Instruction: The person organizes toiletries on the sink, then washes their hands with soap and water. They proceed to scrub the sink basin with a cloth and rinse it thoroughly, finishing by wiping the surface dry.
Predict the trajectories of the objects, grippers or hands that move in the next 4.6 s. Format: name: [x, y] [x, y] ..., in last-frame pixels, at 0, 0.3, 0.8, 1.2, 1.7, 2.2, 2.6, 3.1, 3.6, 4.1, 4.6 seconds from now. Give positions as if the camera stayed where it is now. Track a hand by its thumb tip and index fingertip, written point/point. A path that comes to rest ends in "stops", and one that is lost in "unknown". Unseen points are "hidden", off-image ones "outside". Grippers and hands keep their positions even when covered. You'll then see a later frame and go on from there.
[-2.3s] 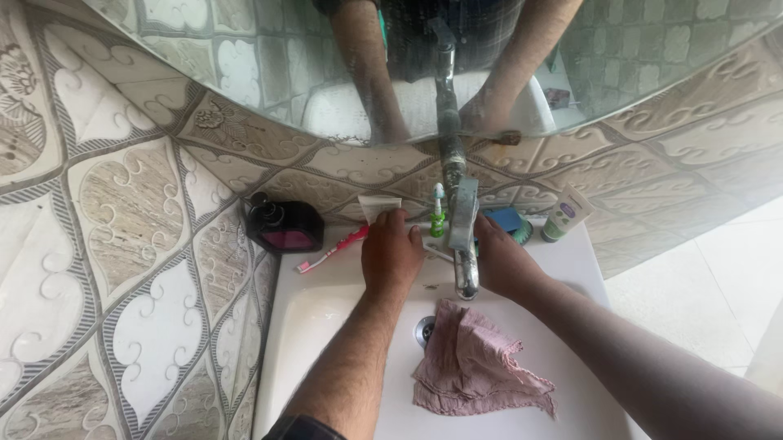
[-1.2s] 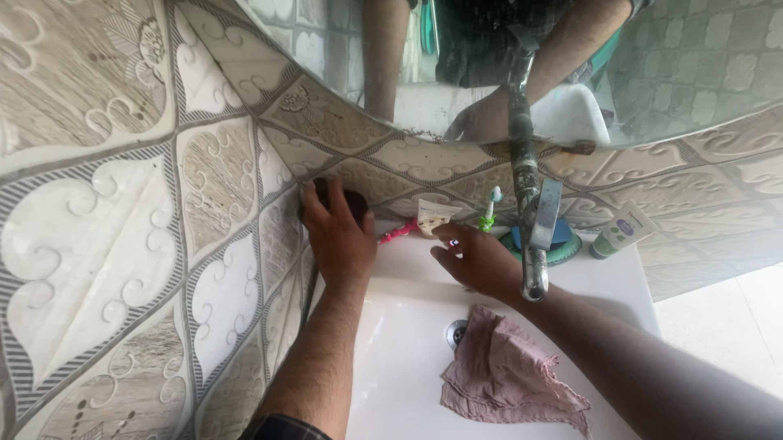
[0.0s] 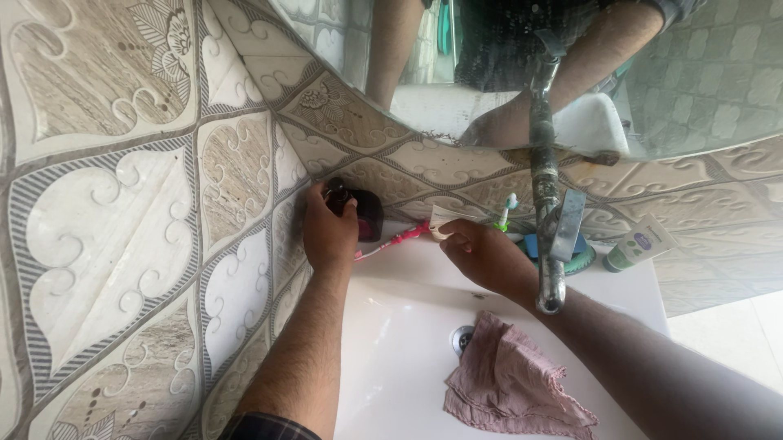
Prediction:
white and beige face wash tube: [445, 221] [445, 221] [449, 230] [440, 236] [442, 244] [462, 248] [469, 259] [486, 274] [476, 278] stops
green toothbrush: [505, 214] [505, 214] [505, 214] [505, 214] [485, 221] [470, 266] [454, 317] [466, 329] [455, 327] stops
left hand: [352, 200]/[325, 183] [391, 204]/[377, 172] [450, 230]/[441, 221] [437, 237]/[423, 216] [438, 232]/[434, 220] [459, 225]/[454, 218] [461, 231]/[452, 214] [485, 243]/[490, 238] [479, 248]/[483, 244] stops
right hand: [446, 246]/[445, 234] [460, 235]/[459, 236] [465, 232]/[462, 219] [484, 247]/[483, 246] [478, 214]/[484, 211] [480, 225]/[473, 224] [557, 249]/[581, 238] [554, 237]/[572, 231] [557, 237]/[570, 230] [571, 238]/[573, 232] [613, 250]/[652, 227]

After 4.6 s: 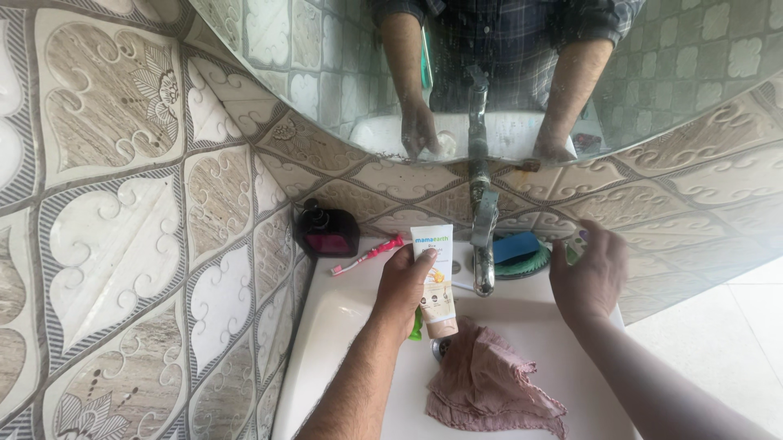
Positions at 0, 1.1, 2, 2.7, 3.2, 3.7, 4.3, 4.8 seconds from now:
white and beige face wash tube: [434, 279] [455, 275] [501, 275] [474, 275] [468, 276] [460, 265] [462, 276] [463, 353]
green toothbrush: [416, 324] [433, 316] [463, 320] [449, 315] [441, 321] [447, 311] hidden hidden
green and white tube: [576, 244] [585, 246] [530, 260] [611, 234] stops
left hand: [432, 252]/[439, 248] [453, 248]/[459, 249] [496, 254]/[504, 261] [474, 252]/[484, 259] [462, 255]/[473, 257] [458, 249]/[470, 242] [447, 248]/[455, 239] [419, 371]/[406, 327]
right hand: [557, 246]/[587, 223] [567, 248]/[582, 258] [517, 289]/[514, 276] [592, 254]/[625, 250] [526, 258]/[549, 236] [492, 294]/[477, 280] [484, 310]/[472, 314] [512, 392]/[480, 360]

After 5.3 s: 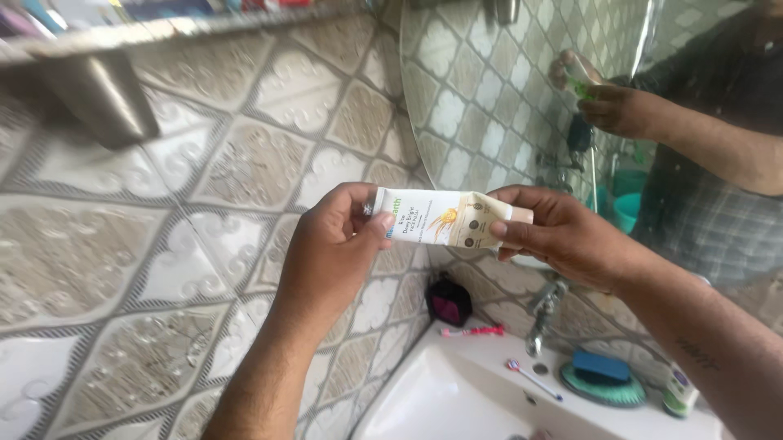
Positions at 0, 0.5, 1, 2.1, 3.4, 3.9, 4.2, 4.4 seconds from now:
white and beige face wash tube: [445, 220] [293, 13] outside outside stops
left hand: [386, 219]/[386, 203] [202, 14]/outside [119, 41]/[141, 3] [254, 93]/[256, 69] [459, 354]/[456, 333] [462, 367]/[464, 342] [457, 363]/[460, 361] [463, 372]/[464, 369]
right hand: [498, 226]/[479, 219] [347, 44]/outside outside [300, 84]/[295, 19] [525, 384]/[524, 370] [526, 397]/[526, 386] [527, 391]/[529, 389] [528, 379]/[530, 385]

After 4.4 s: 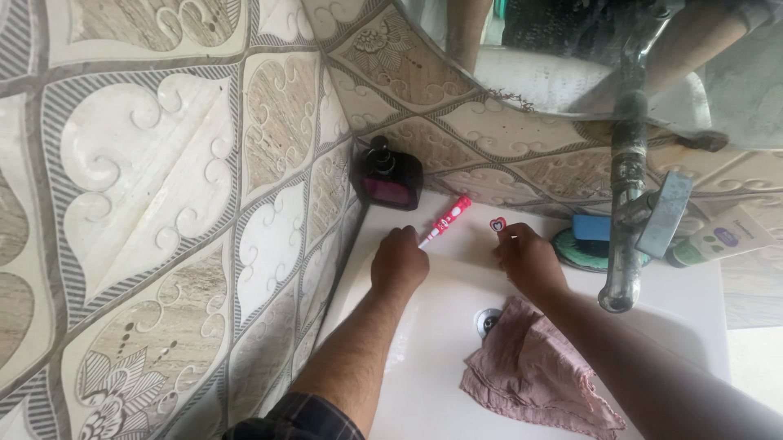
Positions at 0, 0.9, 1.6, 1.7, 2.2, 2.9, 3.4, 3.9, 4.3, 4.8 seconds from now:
pink toothbrush: [442, 224] [435, 225] [329, 329] [281, 368] hidden hidden hidden hidden hidden hidden
white toothbrush with red head: [499, 229] [467, 233] [374, 241] [346, 235] hidden hidden hidden hidden hidden hidden
left hand: [413, 249]/[413, 244] [461, 224]/[431, 199] [318, 218]/[319, 220] [276, 210]/[285, 207] unknown
right hand: [503, 237]/[501, 239] [463, 245]/[451, 249] [413, 268]/[402, 266] [412, 258]/[385, 249] unknown

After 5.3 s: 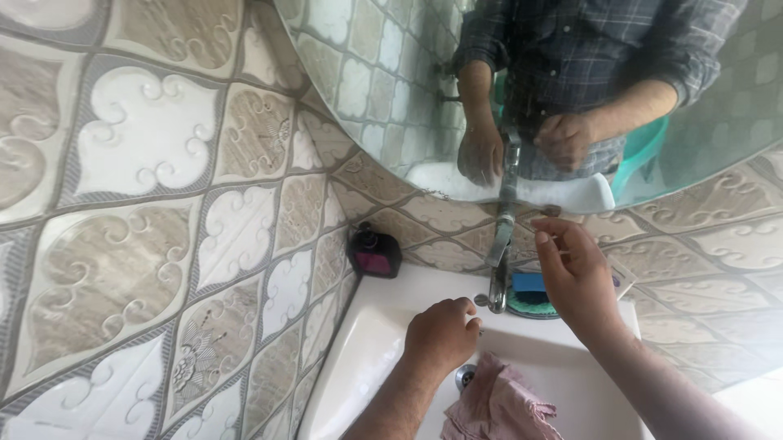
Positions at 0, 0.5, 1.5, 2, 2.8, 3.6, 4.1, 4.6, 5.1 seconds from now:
green and white tube: [620, 281] [620, 281] [633, 261] [627, 263] outside hidden hidden hidden hidden
left hand: [478, 322]/[470, 313] [553, 302]/[535, 267] [574, 296]/[564, 259] [608, 303]/[594, 284] [80, 57]/outside unknown
right hand: [542, 236]/[538, 226] [613, 269]/[636, 242] [655, 249]/[642, 236] [656, 239]/[646, 217] outside unknown

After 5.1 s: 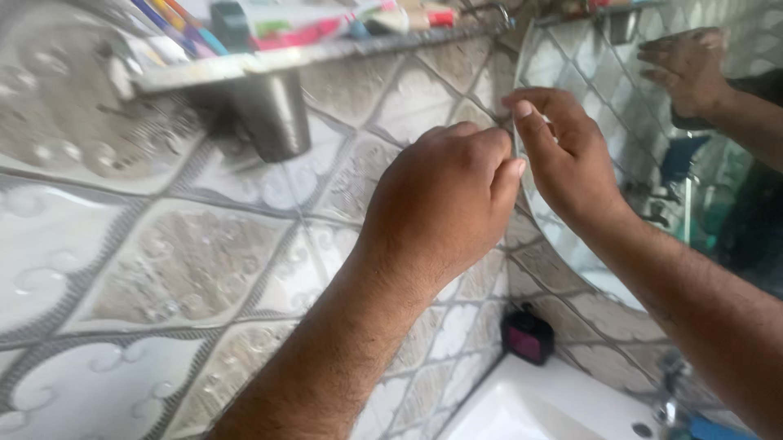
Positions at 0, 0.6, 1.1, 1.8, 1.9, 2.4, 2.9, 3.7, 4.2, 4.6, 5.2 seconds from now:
black and purple soap dispenser: [527, 335] [527, 335] [527, 335] [527, 335] [527, 335] [533, 346] [538, 353] [573, 387] [539, 349] [562, 319] [531, 181]
left hand: [513, 164]/[492, 176] [604, 390]/[589, 395] [579, 391]/[573, 382] [553, 371]/[546, 336] [551, 379]/[545, 345] [534, 362]/[535, 339] [545, 367]/[544, 349] [574, 396]/[575, 378] [534, 307]/[511, 274] [577, 246]/[556, 233] [538, 83]/[478, 9]
right hand: [523, 114]/[515, 105] [643, 383]/[642, 369] [582, 435]/[601, 404] [572, 389]/[598, 368] [570, 390]/[595, 367] [567, 397]/[589, 375] [565, 396]/[585, 375] [566, 404]/[584, 385] [539, 354]/[552, 331] [568, 314]/[570, 274] [575, 153]/[547, 108]

